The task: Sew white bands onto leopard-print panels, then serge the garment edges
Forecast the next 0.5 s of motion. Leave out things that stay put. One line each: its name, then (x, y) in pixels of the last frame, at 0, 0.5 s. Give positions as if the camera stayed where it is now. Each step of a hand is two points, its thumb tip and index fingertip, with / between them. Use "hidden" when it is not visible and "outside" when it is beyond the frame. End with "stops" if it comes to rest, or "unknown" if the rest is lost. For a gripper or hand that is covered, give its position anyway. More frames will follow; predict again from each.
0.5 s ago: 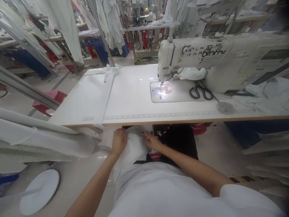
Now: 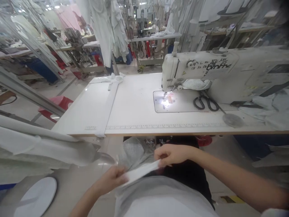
white leopard-print fabric panel: (140, 174) (107, 128)
left hand: (127, 177)/(119, 180) (123, 165)/(122, 166)
right hand: (160, 167)/(162, 165) (142, 81)/(138, 79)

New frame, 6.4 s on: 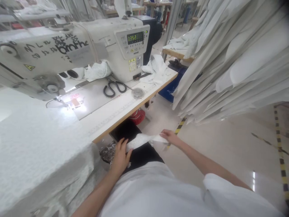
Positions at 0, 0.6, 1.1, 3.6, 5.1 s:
white leopard-print fabric panel: (41, 148) (41, 148) (41, 148) (17, 159) outside
white fabric band: (144, 140) (97, 144) (55, 173) (78, 143) (77, 144)
left hand: (131, 148)/(128, 139) (89, 139)/(95, 135) (16, 139)/(24, 135) (64, 122)/(69, 115) (61, 130)/(62, 122)
right hand: (157, 134)/(160, 138) (120, 138)/(119, 138) (71, 191)/(75, 191) unknown

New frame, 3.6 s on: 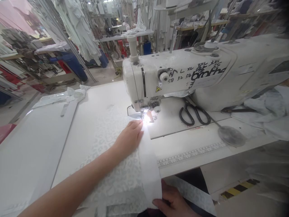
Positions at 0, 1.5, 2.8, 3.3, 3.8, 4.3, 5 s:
white leopard-print fabric panel: (113, 160) (107, 149) (108, 146) (108, 152) (107, 140) (110, 144) (112, 143)
white fabric band: (149, 163) (150, 165) (147, 158) (144, 146) (146, 142) (149, 152) (152, 157)
left hand: (143, 131)/(146, 124) (141, 142)/(141, 131) (145, 154)/(146, 139) (140, 123)/(139, 115) (148, 197)/(164, 189) (145, 198)/(162, 193) outside

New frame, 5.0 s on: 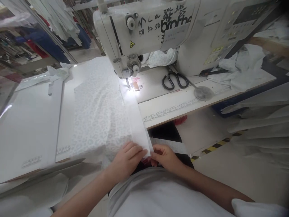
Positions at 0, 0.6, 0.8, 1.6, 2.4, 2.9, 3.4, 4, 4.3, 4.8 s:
white leopard-print fabric panel: (102, 112) (103, 111) (102, 112) (92, 110) (91, 90) (88, 81) (89, 80) (92, 98) (90, 112) (97, 117)
white fabric band: (135, 115) (134, 115) (135, 115) (130, 106) (122, 88) (115, 77) (114, 77) (107, 81) (96, 94) (95, 94)
left hand: (141, 156)/(148, 152) (144, 157)/(150, 153) (144, 157)/(149, 153) (132, 125)/(133, 115) (126, 110)/(129, 103) (124, 97)/(127, 91) (124, 98)/(127, 90) (91, 106)/(83, 109) (111, 126)/(105, 134) (128, 102)/(130, 94)
right hand: (148, 153)/(150, 159) (151, 152)/(153, 162) (151, 152)/(153, 162) (148, 139)/(147, 144) (135, 102)/(135, 108) (132, 94)/(129, 94) (132, 96)/(129, 93) (137, 90)/(136, 86) (130, 108)/(128, 94) (132, 102)/(130, 94)

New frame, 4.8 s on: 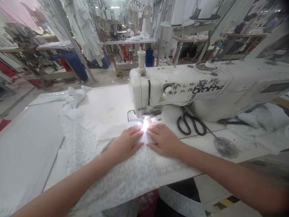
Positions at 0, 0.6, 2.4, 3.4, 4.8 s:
white leopard-print fabric panel: (106, 160) (114, 162) (73, 200) (80, 200) (87, 178)
white fabric band: (111, 130) (107, 125) (95, 169) (106, 172) (104, 156)
black-handled scissors: (191, 122) (191, 122) outside outside (185, 156)
left hand: (143, 143)/(146, 132) (141, 134)/(143, 125) (151, 206)/(146, 196) (147, 205)/(143, 199) (145, 154)/(146, 150)
right hand: (148, 144)/(146, 134) (148, 138)/(146, 128) outside outside (185, 173)/(192, 166)

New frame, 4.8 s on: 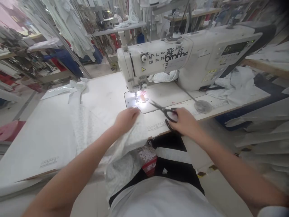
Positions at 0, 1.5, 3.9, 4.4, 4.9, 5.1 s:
white leopard-print fabric panel: (97, 130) (86, 137) hidden (127, 193) stops
white leopard-print fabric panel: (123, 169) hidden (114, 139) (118, 134) (118, 130) (118, 130)
white fabric band: (106, 118) (109, 123) hidden hidden hidden hidden
white fabric band: (174, 156) (174, 156) (174, 156) (162, 150) (167, 155) (155, 149)
black-handled scissors: (166, 113) (171, 92) stops
left hand: (135, 114)/(137, 114) (145, 144)/(147, 142) (117, 108)/(112, 98) (133, 123)/(132, 112) (156, 166)/(163, 160) (140, 138)/(135, 120)
right hand: (167, 125)/(173, 120) (146, 141)/(146, 142) (147, 169)/(146, 171) (163, 147)/(159, 146) (160, 148)/(165, 151) (163, 156)/(166, 158)

